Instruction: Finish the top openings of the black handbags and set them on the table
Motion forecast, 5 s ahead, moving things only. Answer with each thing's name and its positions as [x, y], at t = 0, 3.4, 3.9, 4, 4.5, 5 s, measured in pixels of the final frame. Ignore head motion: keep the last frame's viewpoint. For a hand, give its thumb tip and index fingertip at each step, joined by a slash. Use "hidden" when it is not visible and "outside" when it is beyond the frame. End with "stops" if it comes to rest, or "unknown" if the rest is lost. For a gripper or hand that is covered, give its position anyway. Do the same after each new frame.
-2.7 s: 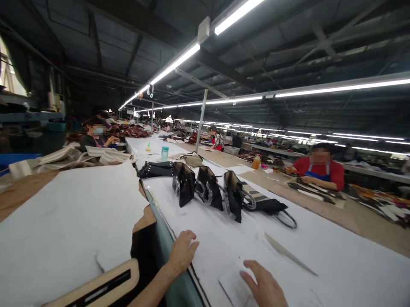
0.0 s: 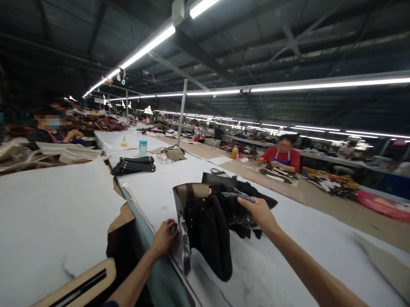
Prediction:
black handbag: [206, 229] hidden hidden outside hidden hidden

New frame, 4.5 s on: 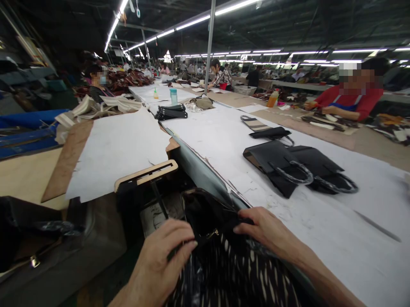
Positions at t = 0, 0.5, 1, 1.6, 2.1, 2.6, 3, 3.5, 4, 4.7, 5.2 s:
black handbag: [210, 232] [228, 248] [224, 252] [225, 255] [221, 255] [219, 253] stops
left hand: [195, 244]/[200, 244] [211, 229]/[214, 222] [212, 226]/[209, 231] [212, 228]/[210, 234] [212, 231]/[212, 236] [213, 233]/[211, 237] [214, 233]/[209, 237] [212, 245]/[208, 250] [209, 242]/[208, 247] [210, 233]/[211, 240] [209, 227]/[211, 234]
right hand: [238, 229]/[246, 232] [256, 246]/[268, 254] [253, 250]/[247, 246] [253, 248]/[245, 233] [244, 241]/[236, 238] [241, 236]/[233, 237] [240, 234]/[233, 232] [241, 235]/[233, 227] [242, 239]/[232, 231] [236, 236]/[229, 234] [234, 231]/[230, 232]

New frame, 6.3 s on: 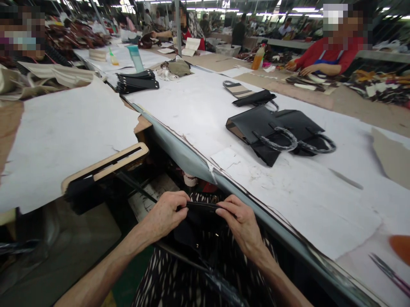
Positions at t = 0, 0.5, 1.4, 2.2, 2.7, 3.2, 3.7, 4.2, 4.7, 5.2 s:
black handbag: [200, 235] [197, 235] [204, 236] [212, 233] [213, 231] [213, 235] [212, 233] [206, 234] stops
left hand: [184, 209]/[183, 219] [183, 209]/[185, 218] [175, 210]/[190, 207] [198, 200]/[192, 202] [198, 198]/[195, 200] [197, 201]/[194, 202] [197, 201]/[196, 203] [197, 201]/[198, 204] [202, 204]/[197, 205] [201, 200]/[208, 198]
right hand: [220, 209]/[215, 211] [211, 208]/[209, 209] [225, 213]/[224, 222] [231, 211]/[228, 218] [233, 213]/[228, 223] [234, 214]/[232, 223] [231, 210]/[231, 224] [219, 205]/[219, 212] [215, 200]/[217, 209] [215, 202]/[217, 209]

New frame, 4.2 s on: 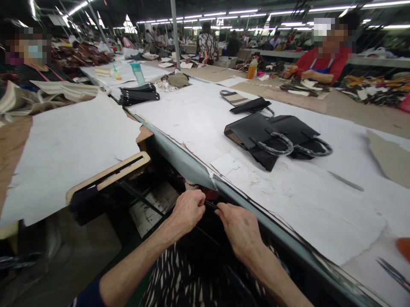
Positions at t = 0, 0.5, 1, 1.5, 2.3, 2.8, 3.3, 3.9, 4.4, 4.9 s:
black handbag: [208, 240] [206, 240] [205, 239] [205, 241] [208, 236] [186, 270] [192, 260] [194, 260] [193, 261] [198, 255]
left hand: [198, 208]/[199, 210] [203, 210]/[198, 211] [202, 206]/[209, 204] [199, 211]/[204, 199] [188, 215]/[178, 184] [162, 243]/[184, 230] [183, 225]/[200, 210] [193, 216]/[194, 219] [190, 213]/[191, 216] [190, 208]/[191, 208]
right hand: [220, 210]/[221, 218] [216, 206]/[218, 215] [217, 208]/[218, 215] [208, 207]/[207, 206] [210, 193]/[213, 200] [216, 220]/[222, 227] [214, 220]/[219, 227] [213, 219]/[216, 226] [209, 216]/[216, 227] [211, 212]/[224, 218]

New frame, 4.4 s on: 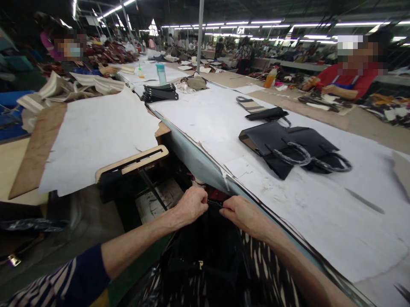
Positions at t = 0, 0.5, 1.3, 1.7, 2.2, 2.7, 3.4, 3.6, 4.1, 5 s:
black handbag: [206, 249] [211, 244] [227, 250] [230, 248] [230, 248] [230, 249] stops
left hand: [204, 206]/[204, 209] [205, 201]/[206, 201] [206, 205]/[216, 201] [212, 204]/[218, 206] [215, 205]/[216, 211] [213, 207]/[215, 210] [213, 204]/[214, 208] [213, 203]/[213, 206] [217, 203]/[222, 205] unknown
right hand: [224, 211]/[230, 222] [226, 208]/[238, 214] [230, 208]/[240, 214] [231, 207]/[240, 214] [231, 205]/[236, 213] [232, 208]/[234, 215] [232, 208]/[235, 215] [233, 209]/[236, 215] [233, 209]/[237, 216] [224, 207]/[221, 203]

